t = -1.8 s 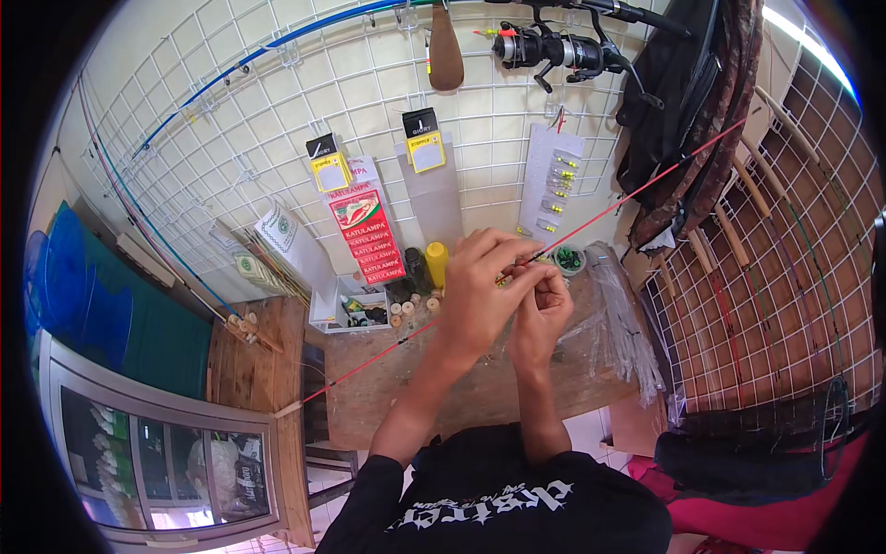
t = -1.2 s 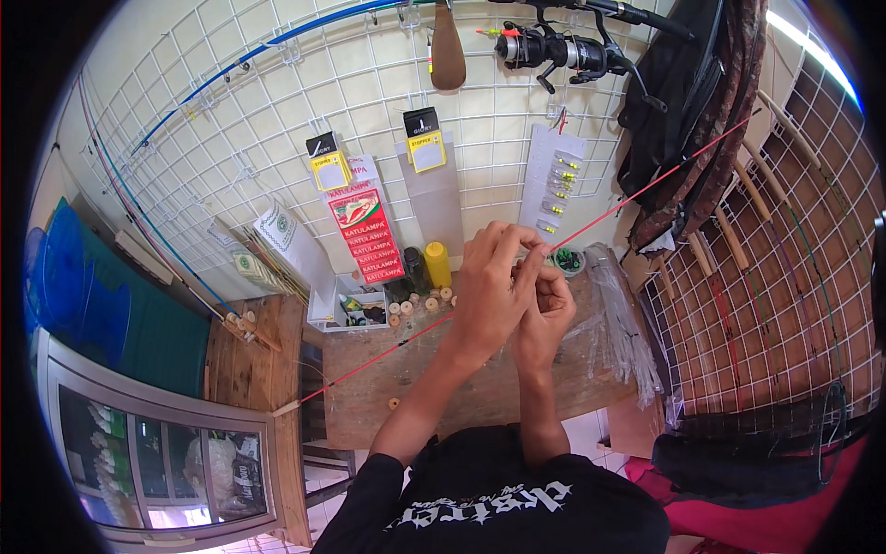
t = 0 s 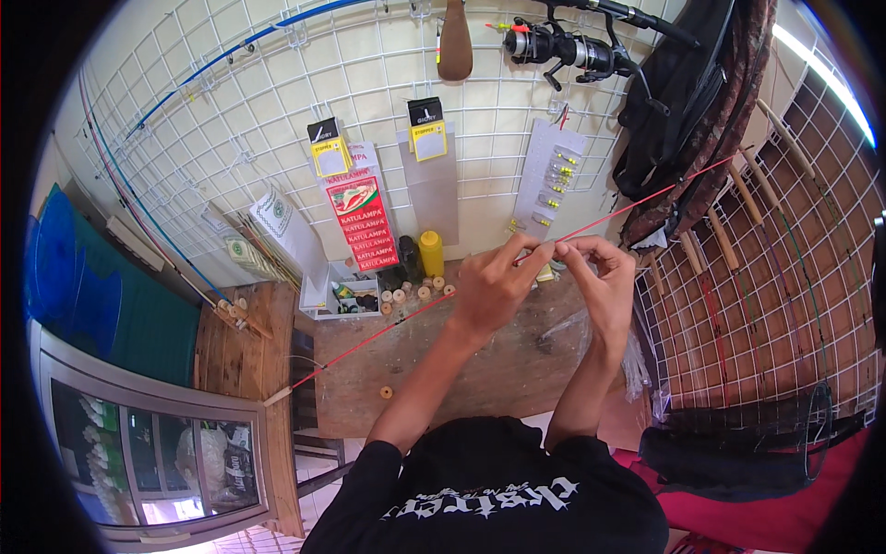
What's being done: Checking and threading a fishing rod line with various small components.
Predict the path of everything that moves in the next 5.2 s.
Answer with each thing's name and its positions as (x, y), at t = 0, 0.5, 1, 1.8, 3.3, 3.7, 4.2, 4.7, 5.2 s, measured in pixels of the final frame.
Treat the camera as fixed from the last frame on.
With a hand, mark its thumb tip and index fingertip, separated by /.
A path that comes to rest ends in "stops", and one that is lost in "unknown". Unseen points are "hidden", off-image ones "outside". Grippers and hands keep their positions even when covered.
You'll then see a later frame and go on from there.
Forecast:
thin red fishing rod with wooden handle: (496, 273) (467, 295) (457, 286) (500, 283) (487, 287) (490, 284) (481, 285) (499, 280) (540, 273)
left hand: (536, 260)/(545, 248) (564, 258)/(561, 252) (551, 241)/(543, 235) (559, 258)/(551, 252) (329, 384)/(337, 377) (315, 413)/(322, 413) (322, 419)/(317, 421) (408, 296)/(391, 281) (582, 261)/(575, 254)
right hand: (562, 248)/(561, 248) (732, 245)/(721, 239) (748, 211)/(741, 216) (620, 221)/(600, 213) (612, 210)/(602, 219) (609, 208)/(601, 218) (602, 204)/(592, 214) (612, 209)/(601, 221) (627, 233)/(614, 226)

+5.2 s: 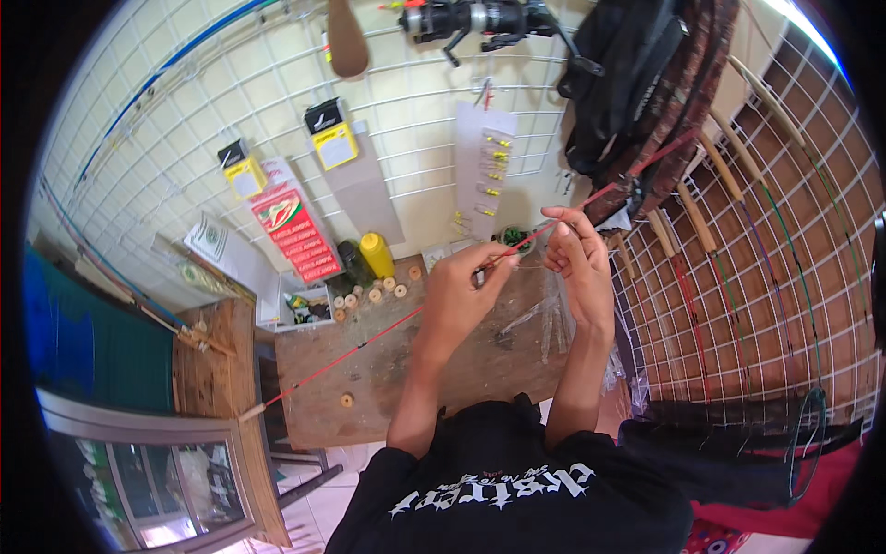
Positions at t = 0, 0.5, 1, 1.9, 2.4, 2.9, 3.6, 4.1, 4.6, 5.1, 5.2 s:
thin red fishing rod with wooden handle: (462, 281) (479, 269) (488, 271) (487, 270) (487, 271) (481, 283) (480, 285) (481, 285) (461, 288) (456, 291) (454, 291)
right hand: (564, 226)/(548, 218) (618, 221)/(617, 206) (606, 217)/(603, 215) (609, 213)/(608, 225) (613, 202)/(617, 209) (609, 197)/(622, 182) (609, 199)/(617, 191) (614, 200)/(611, 195) (548, 265)/(567, 244) (504, 311)/(496, 298) (505, 305)/(498, 290)

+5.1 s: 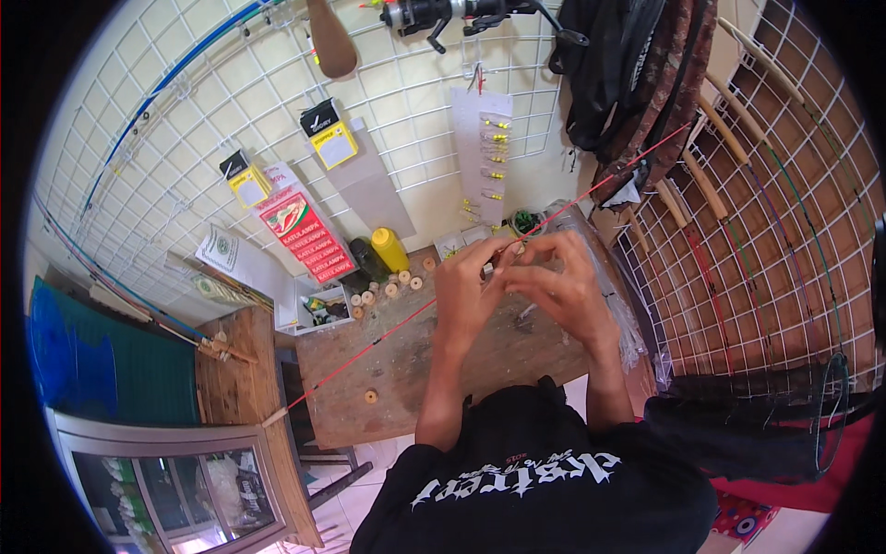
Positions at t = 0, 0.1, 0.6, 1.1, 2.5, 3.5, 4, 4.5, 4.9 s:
thin red fishing rod with wooden handle: (468, 277) (467, 278) (468, 279) (480, 269) (486, 267) (485, 269) (489, 267) (493, 271) (492, 285)
left hand: (515, 252)/(509, 243) (515, 257)/(508, 245) (509, 259)/(506, 246) (506, 251)/(503, 246) (506, 254)/(506, 245) (509, 254)/(507, 248) (509, 257)/(506, 250) (552, 259)/(542, 208) (615, 202)/(606, 188)
right hand: (518, 293)/(508, 280) (519, 287)/(510, 273) (518, 275)/(518, 266) (621, 204)/(619, 196) (600, 191)/(597, 204) (614, 176)/(611, 174) (621, 181)/(614, 172) (623, 186)/(618, 178) (630, 190)/(628, 180)

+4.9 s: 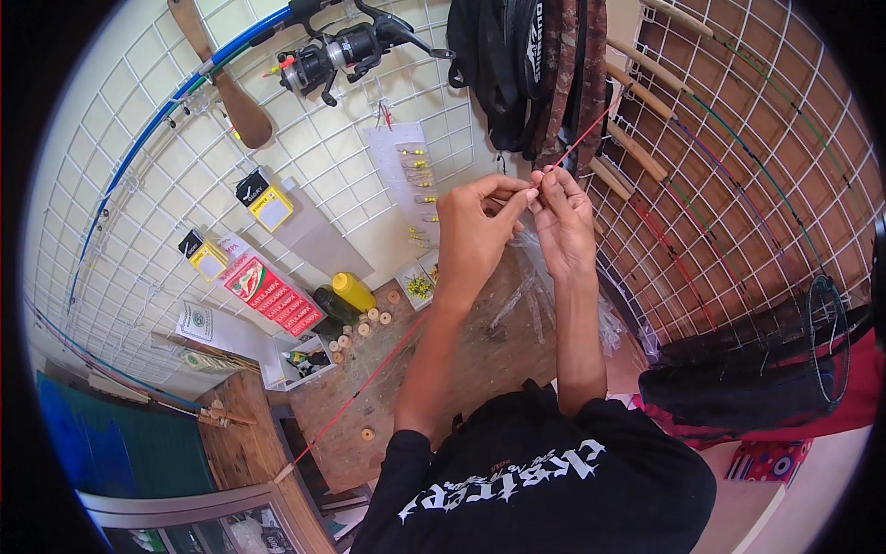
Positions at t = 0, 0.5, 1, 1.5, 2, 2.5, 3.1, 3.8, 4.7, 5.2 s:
thin red fishing rod with wooden handle: (436, 305) (438, 297) (433, 300) (434, 296) (446, 294) (461, 266) (474, 257) (477, 250) (481, 263) (483, 262)
left hand: (534, 196)/(525, 185) (538, 187)/(531, 186) (542, 186)/(533, 189) (536, 187)/(527, 187) (539, 193)/(525, 183) (583, 102)/(571, 98) (594, 98)/(585, 97) (589, 99)/(584, 96) (594, 89)/(587, 86) (595, 90)/(590, 86)
right hand: (551, 179)/(548, 171) (556, 182)/(549, 167) (569, 181)/(572, 168) (607, 135)/(604, 133) (608, 96)/(604, 94) (595, 95)/(593, 92) (603, 86)/(599, 82) (616, 90)/(607, 74) (620, 91)/(607, 78) (624, 92)/(609, 77)

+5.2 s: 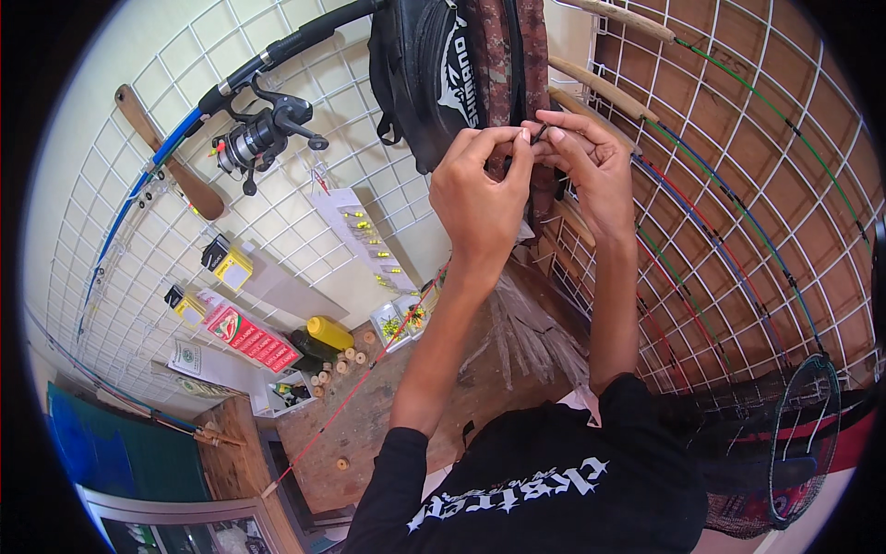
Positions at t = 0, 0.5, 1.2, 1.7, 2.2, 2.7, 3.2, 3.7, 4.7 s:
thin red fishing rod with wooden handle: (389, 341) (393, 342) (392, 342) (374, 337) (371, 371) (385, 390) (389, 400) (357, 410) (339, 421)
left hand: (518, 137)/(515, 131) (528, 136)/(523, 127) (535, 140)/(531, 130) (520, 165)/(510, 143) (513, 213)/(503, 192) (298, 421)/(291, 433) (301, 467)/(302, 466) (277, 461)/(275, 460) (290, 470)/(284, 475)
right hand: (557, 132)/(543, 114) (554, 132)/(550, 113) (572, 124)/(562, 122) (671, 198)/(663, 189) (498, 255)/(490, 243) (529, 240)/(523, 256) (544, 254)/(539, 267) (517, 287)/(513, 296) (435, 347)/(430, 355)

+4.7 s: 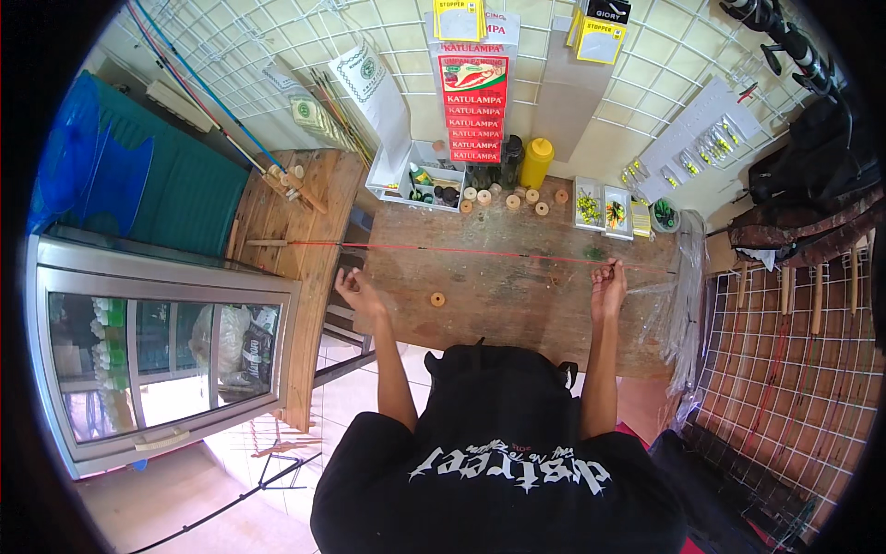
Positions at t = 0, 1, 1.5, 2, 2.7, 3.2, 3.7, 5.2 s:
thin red fishing rod with wooden handle: (464, 251) (475, 255) (462, 256) (436, 256) (442, 259) (443, 255) (442, 254) (464, 234)
left hand: (358, 267)/(342, 268) (537, 266)/(537, 262) (529, 264)/(530, 260) (532, 267)/(535, 263) (530, 272)/(532, 269) (540, 267)/(538, 262) (425, 238)/(418, 232) (357, 271)/(343, 277)
right hand: (621, 260)/(610, 261) (625, 288)/(614, 292) (734, 314)/(722, 303) (631, 281)/(631, 277) (738, 275)/(735, 269) (663, 272)/(662, 269) (563, 277)/(565, 275) (582, 248)/(585, 245)

